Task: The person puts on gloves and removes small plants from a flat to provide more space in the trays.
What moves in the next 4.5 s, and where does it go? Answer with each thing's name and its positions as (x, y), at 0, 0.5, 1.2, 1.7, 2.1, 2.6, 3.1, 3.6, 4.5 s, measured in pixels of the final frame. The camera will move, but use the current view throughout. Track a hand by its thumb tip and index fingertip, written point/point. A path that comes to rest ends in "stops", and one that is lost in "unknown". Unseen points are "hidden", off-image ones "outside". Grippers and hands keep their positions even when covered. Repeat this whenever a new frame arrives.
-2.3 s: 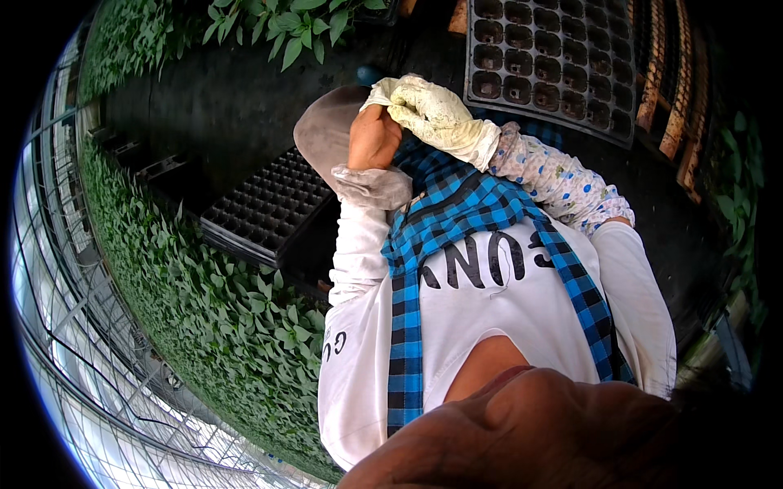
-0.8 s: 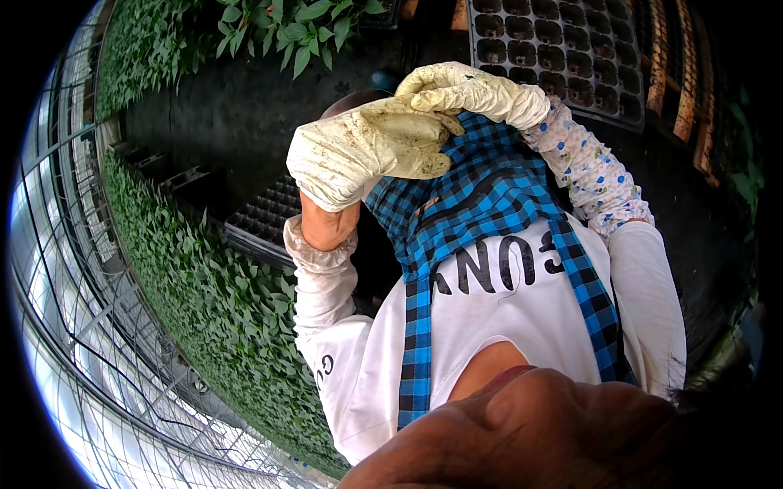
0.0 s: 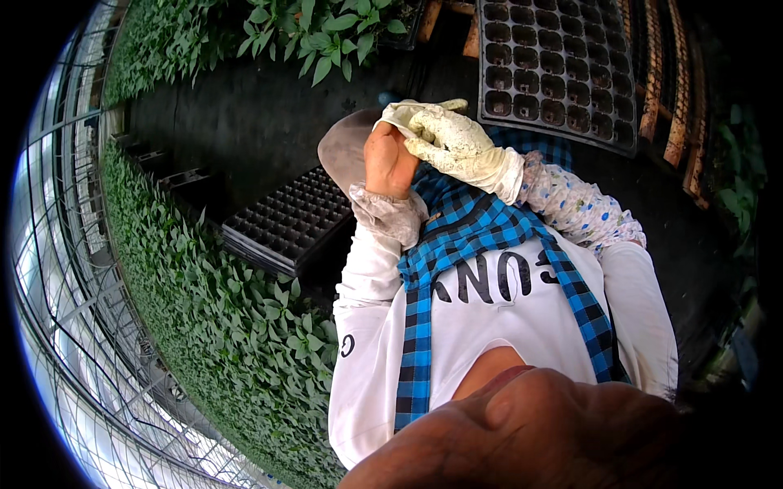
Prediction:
left hand: (391, 112)/(410, 98) (412, 97)/(407, 83) (393, 70)/(395, 73) (389, 58)/(394, 68) (379, 55)/(393, 48) (355, 86)/(376, 66) (418, 101)/(413, 92) (469, 135)/(484, 121) (447, 111)/(454, 103)
right hand: (410, 142)/(408, 124) (412, 129)/(417, 132) (411, 174)/(419, 165) (402, 106)/(403, 97) (401, 95)/(410, 96) (387, 166)/(385, 156) (401, 86)/(407, 80) (408, 62)/(428, 73) (400, 93)/(418, 90)

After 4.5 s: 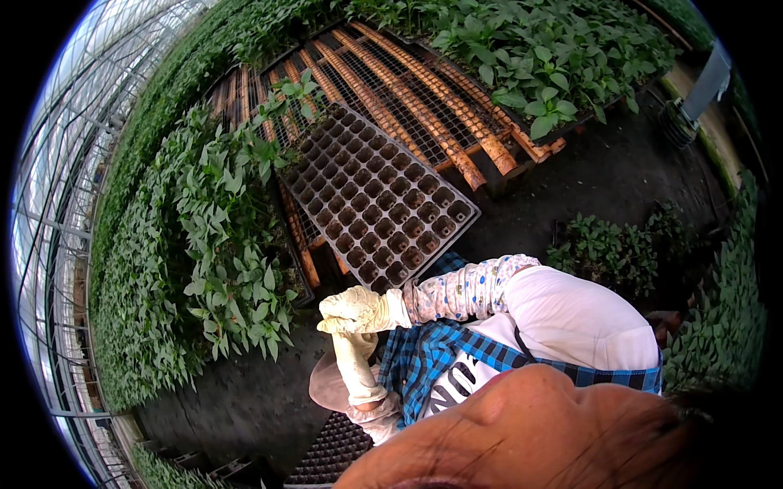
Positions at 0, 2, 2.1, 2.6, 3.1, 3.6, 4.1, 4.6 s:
left hand: (359, 321)/(359, 311) (292, 346)/(296, 317) (283, 351)/(292, 317) (289, 349)/(302, 323) (281, 371)/(279, 359) (299, 357)/(298, 343) (307, 344)/(308, 330) (313, 339)/(312, 330)
right hand: (324, 333)/(335, 321) (357, 384)/(346, 363) (361, 394)/(343, 370) (342, 366)/(325, 362) (357, 382)/(342, 391) (361, 392)/(345, 397) (339, 372)/(330, 364) (333, 366)/(322, 363)

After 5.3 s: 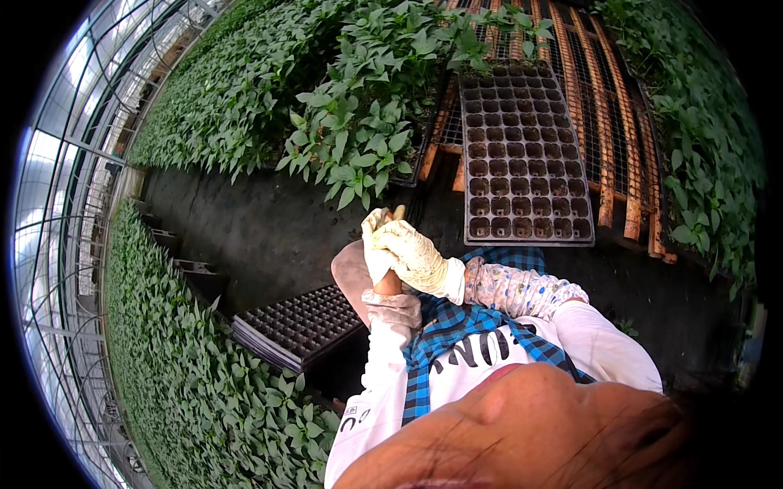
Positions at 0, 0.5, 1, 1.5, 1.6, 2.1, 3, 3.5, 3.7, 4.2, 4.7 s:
left hand: (377, 229)/(381, 212) (408, 237)/(411, 212) (399, 248)/(400, 219) (399, 235)/(402, 212) (395, 233)/(396, 211) (343, 211)/(389, 191) (303, 234)/(323, 183) (324, 207)/(354, 201) (335, 199)/(357, 218) (373, 231)/(348, 215) (370, 231)/(351, 221)
right hand: (388, 252)/(376, 240) (388, 249)/(382, 236) (391, 263)/(379, 242) (394, 253)/(386, 239) (391, 266)/(381, 255) (385, 296)/(374, 286) (378, 311)/(366, 295) (387, 293)/(372, 280) (389, 269)/(382, 259) (407, 160)/(404, 162) (385, 133)/(382, 131)

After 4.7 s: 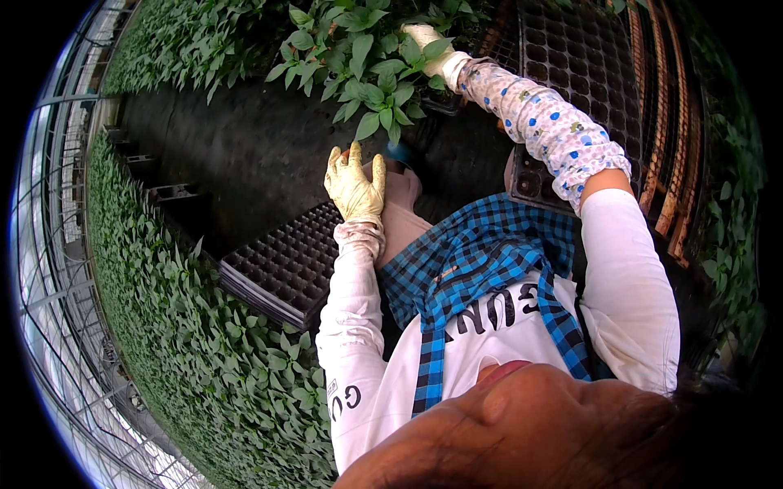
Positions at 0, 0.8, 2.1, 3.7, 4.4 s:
leafy green seedling: hidden (398, 34) outside outside outside
right hand: (404, 39)/(400, 35) (393, 51)/(387, 45) outside (576, 3)/outside (403, 64)/(392, 58)

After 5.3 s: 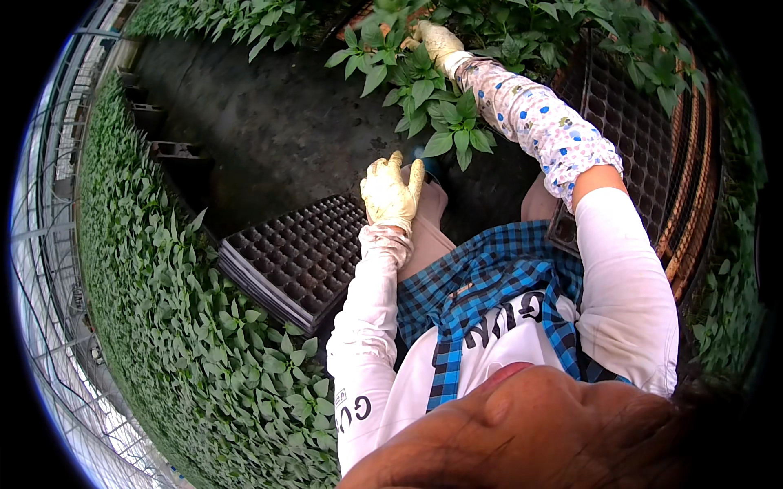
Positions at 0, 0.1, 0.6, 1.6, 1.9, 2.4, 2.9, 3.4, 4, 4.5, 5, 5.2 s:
black plastic cell tray: (621, 128) (621, 128) (621, 128) (621, 128) (621, 128) (621, 128) (621, 128) (621, 128) (621, 128) (605, 175) (614, 176) (624, 181)
leafy green seedling: (398, 24) (404, 22) (415, 25) (629, 42) (709, 114) (636, 70) (638, 87) hidden hidden hidden hidden hidden
left hand: (419, 166)/(397, 156) (420, 164)/(398, 154) (422, 165)/(400, 155) (418, 164)/(400, 154) (422, 162)/(402, 155) (414, 166)/(396, 160) (413, 169)/(398, 166) (403, 163)/(397, 165) (302, 52)/(306, 45) (339, 87)/(354, 82) (466, 97)/(465, 91) (460, 95)/(463, 101)
right hand: (412, 42)/(416, 33) (413, 42)/(424, 32) (408, 45)/(410, 41) (641, 31)/(637, 32) (693, 115)/(689, 114) (652, 87)/(652, 79) (648, 71)/(644, 72) (637, 77)/(640, 67) (587, 98)/(593, 80) (591, 115)/(600, 94) (611, 119)/(612, 100) (604, 108)/(607, 100)

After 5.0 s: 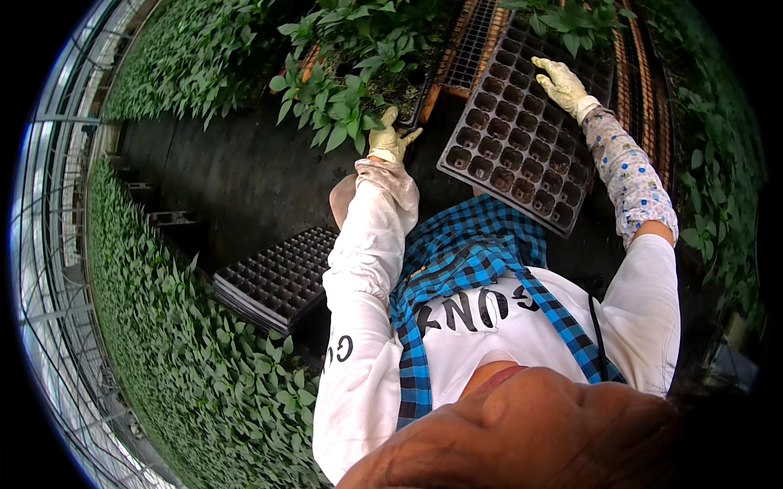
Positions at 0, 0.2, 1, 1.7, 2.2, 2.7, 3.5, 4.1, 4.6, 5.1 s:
black plastic cell tray: (529, 120) (532, 119) (546, 92) stops
small green seedling: hidden hidden outside (557, 12) hidden hidden (599, 39) stops
left hand: (392, 107)/(393, 103) (385, 108)/(392, 112) (389, 174)/(374, 155) (389, 174)/(377, 157) (386, 180)/(373, 166) (388, 178)/(376, 164) (390, 180)/(376, 167) (391, 179)/(379, 166) (385, 186)/(371, 174) (385, 186)/(372, 174)
right hand: (538, 76)/(533, 58) (525, 68)/(527, 60) (437, 26)/(441, 29) (560, 16)/(551, 8) (533, 25)/(534, 23) (548, 30)/(557, 25) (550, 39)/(557, 42) (522, 45)/(529, 44) (420, 28)/(421, 27) (419, 17)/(423, 11)

